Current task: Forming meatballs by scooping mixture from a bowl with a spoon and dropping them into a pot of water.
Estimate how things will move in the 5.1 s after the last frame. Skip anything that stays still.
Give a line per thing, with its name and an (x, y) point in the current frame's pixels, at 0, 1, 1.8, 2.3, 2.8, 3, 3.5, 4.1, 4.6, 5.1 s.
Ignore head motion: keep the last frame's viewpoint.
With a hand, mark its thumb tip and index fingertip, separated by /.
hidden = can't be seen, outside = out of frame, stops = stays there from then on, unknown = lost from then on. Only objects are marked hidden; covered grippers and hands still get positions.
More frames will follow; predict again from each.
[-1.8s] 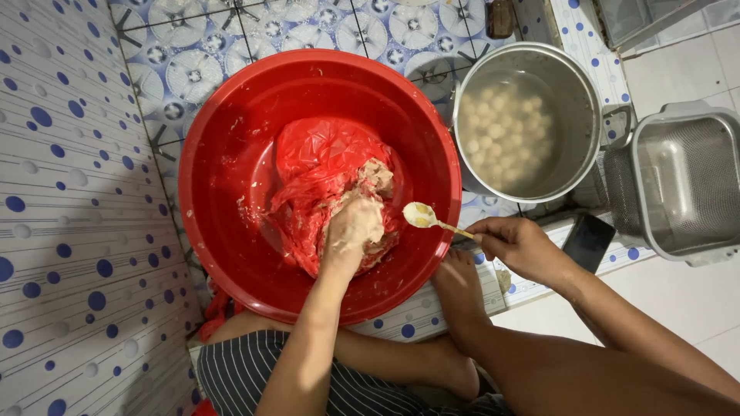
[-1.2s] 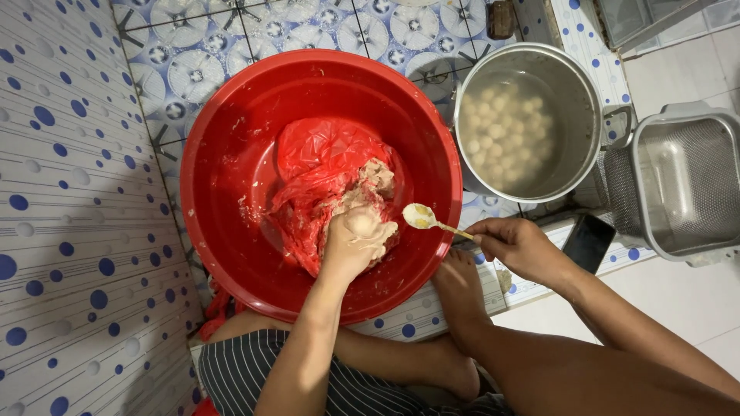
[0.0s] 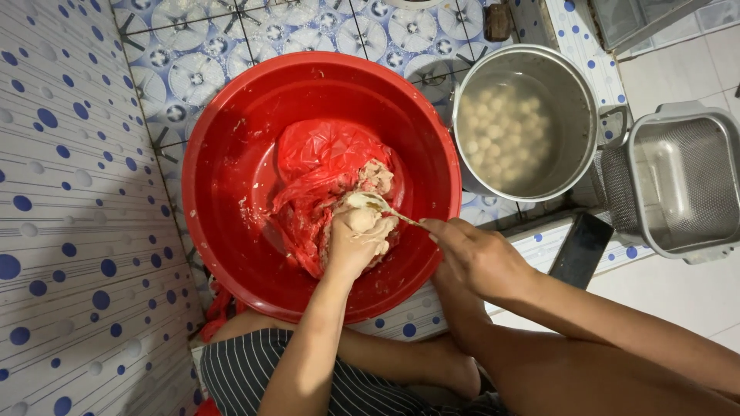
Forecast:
metal spoon: (388, 210) (504, 152) (426, 217) (414, 238) (387, 243) (389, 236) (434, 201) stops
handful of meat paste: (370, 230) (366, 220) (372, 217) (379, 216) (360, 221) (362, 217) (370, 216) stops
meatball: (362, 220) (480, 135) hidden hidden hidden hidden hidden hidden hidden hidden
left hand: (389, 216)/(381, 221) (381, 214)/(376, 222) (391, 217)/(373, 198) (401, 222)/(409, 217) (336, 187)/(355, 204) (351, 204)/(362, 207) (398, 206)/(378, 205) (398, 207)/(390, 208) (398, 222)/(384, 229) (404, 213)/(392, 210)
right hand: (441, 240)/(425, 223) (522, 177)/(516, 171) (466, 237)/(454, 229) (447, 242)/(436, 243) (442, 257)/(418, 243) (446, 252)/(416, 235) (476, 229)/(461, 219) stops

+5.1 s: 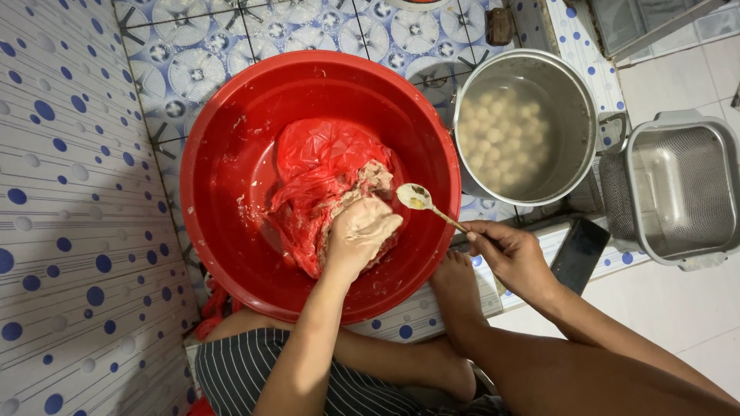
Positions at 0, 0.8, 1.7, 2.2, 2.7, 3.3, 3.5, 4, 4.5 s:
metal spoon: (432, 209) (433, 210) (399, 215) (394, 238) (502, 144) (522, 159) (546, 164) (552, 167) (565, 168)
handful of meat paste: (370, 222) (369, 226) (376, 229) (361, 232) (365, 225) (345, 219) (344, 219) (350, 214) (363, 183)
meatball: hidden hidden (368, 218) (371, 229) (484, 134) hidden hidden hidden hidden
left hand: (401, 219)/(390, 216) (388, 213)/(390, 219) (391, 208)/(386, 220) (390, 230)/(383, 220) (379, 228)/(373, 228) (355, 214)/(338, 235) (348, 248)/(346, 242) (370, 218)/(360, 186) (359, 201)/(363, 194)
right hand: (473, 238)/(461, 229) (474, 239)/(461, 230) (444, 243)/(430, 231) (440, 252)/(428, 249) (520, 171)/(514, 162) (542, 192)/(538, 182) (565, 196)/(558, 188) (572, 199)/(566, 192) (586, 201)/(577, 193)

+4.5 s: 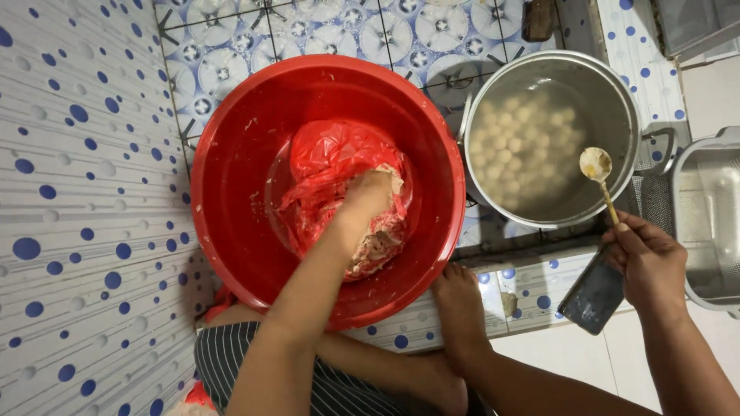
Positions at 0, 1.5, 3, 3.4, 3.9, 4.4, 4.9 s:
metal spoon: (602, 184) (586, 185) (557, 175) (556, 179) (555, 180) (549, 181) (548, 181)
handful of meat paste: (382, 180) (345, 129) (335, 214) (333, 214) (332, 215) (333, 218) (337, 219)
left hand: (376, 199)/(381, 191) (351, 140)/(363, 123) (345, 212)/(341, 193) (351, 214)/(325, 214) (355, 210)/(347, 197) (336, 200)/(348, 212) (358, 216)/(349, 210)
right hand: (623, 224)/(614, 213) (610, 226)/(599, 215) (587, 218)/(575, 208) (583, 220)/(572, 211) (582, 221)/(571, 213) (578, 223)/(567, 213) (577, 224)/(567, 215)

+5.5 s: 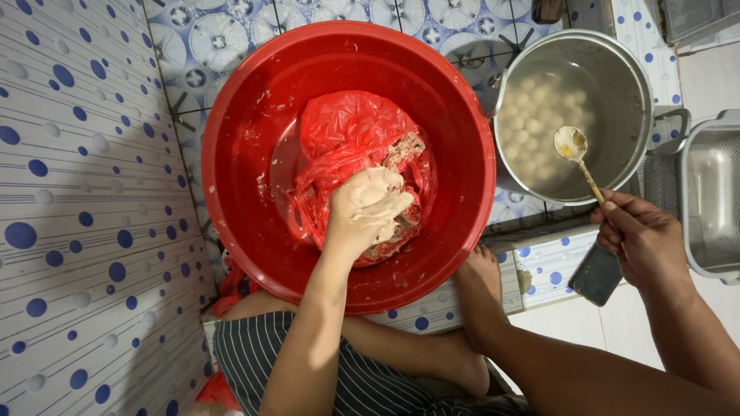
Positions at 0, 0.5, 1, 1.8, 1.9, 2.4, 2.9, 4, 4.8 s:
metal spoon: (580, 163) (576, 160) (458, 193) (423, 209) (423, 209) (503, 173) (556, 164) (451, 232) (668, 240)
handful of meat paste: (378, 200) (382, 203) (395, 210) (389, 210) (387, 209) (392, 204) (389, 204) (400, 196) (392, 196)
meatball: hidden hidden (389, 203) (392, 201) (395, 201) (478, 148) hidden hidden hidden
left hand: (405, 201)/(395, 182) (408, 207)/(380, 208) (421, 211)/(414, 194) (413, 200)/(405, 195) (410, 200)/(403, 197) (411, 206)/(406, 204) (408, 205)/(402, 205) (425, 192)/(417, 184) (386, 166)/(399, 182)
right hand: (610, 205)/(599, 196) (609, 204)/(596, 195) (512, 232)/(496, 216) (473, 239)/(455, 225) (469, 242)/(452, 231) (545, 207)/(532, 195) (586, 196)/(576, 184) (502, 248)/(484, 247) (672, 259)/(664, 261)

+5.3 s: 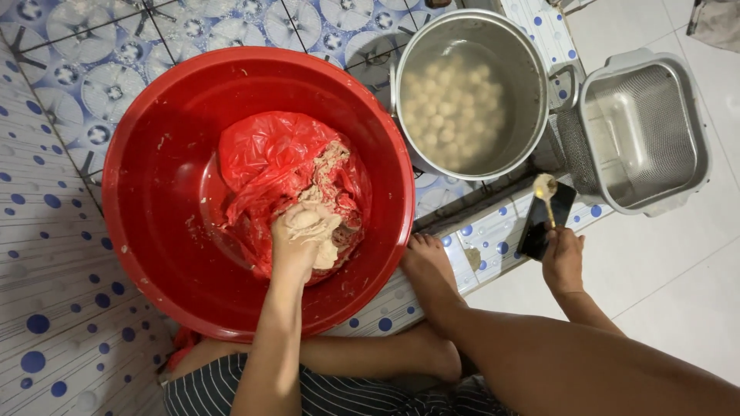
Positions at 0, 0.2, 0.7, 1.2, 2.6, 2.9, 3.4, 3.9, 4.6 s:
metal spoon: (547, 202) (561, 199) (443, 239) (431, 248) (427, 245) (424, 243) (386, 214) (327, 225) (335, 241)
handful of meat paste: (312, 226) (313, 228) (318, 230) (315, 233) (310, 225) (309, 236) (300, 242) (313, 243) (306, 234)
left hand: (343, 222)/(321, 207) (337, 217)/(322, 209) (336, 225)/(335, 211) (335, 223)/(326, 216) (338, 221)/(319, 201) (329, 225)/(310, 234) (337, 239)/(319, 220) (328, 230)/(318, 247) (331, 228)/(328, 225)
right hand: (568, 215)/(559, 217) (559, 222)/(550, 223) (464, 253)/(463, 248) (457, 262)/(449, 255) (451, 259)/(447, 254) (449, 258)/(444, 255) (423, 238)/(414, 231) (381, 242)/(357, 236) (374, 254)/(359, 251)

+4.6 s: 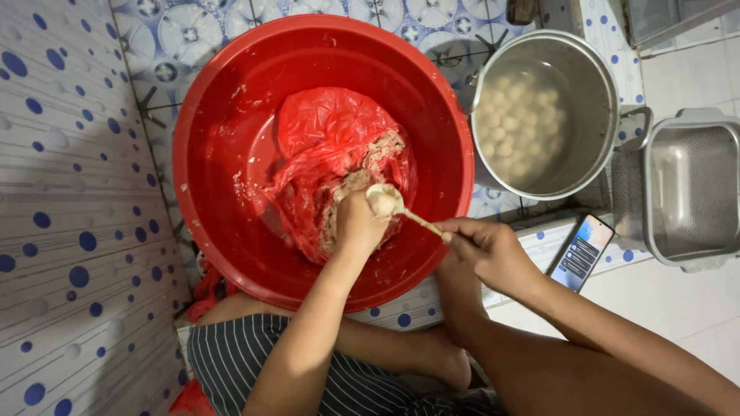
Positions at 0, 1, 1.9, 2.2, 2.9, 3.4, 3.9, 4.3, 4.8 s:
metal spoon: (407, 214) (536, 161) (439, 233) (446, 234) (470, 213) (469, 214) (467, 213) (468, 213) (475, 204)
handful of meat paste: (365, 203) (367, 200) (406, 207) (373, 185) (359, 192) (372, 196) (381, 201) (382, 204) (391, 206)
meatball: (383, 203) (511, 143) hidden hidden hidden hidden hidden hidden hidden
left hand: (393, 203)/(388, 201) (385, 200)/(378, 205) (438, 221)/(431, 205) (385, 172)/(387, 168) (361, 156)/(341, 182) (399, 196)/(383, 181) (396, 201)/(402, 194) (410, 206)/(398, 198) (419, 207)/(412, 193)
right hand: (445, 235)/(429, 229) (555, 192)/(550, 181) (481, 246)/(464, 245) (490, 253)/(474, 244) (509, 243)/(496, 236) (507, 242)/(493, 236) (508, 243)/(495, 236) (508, 242)/(494, 237) (514, 234)/(502, 226)

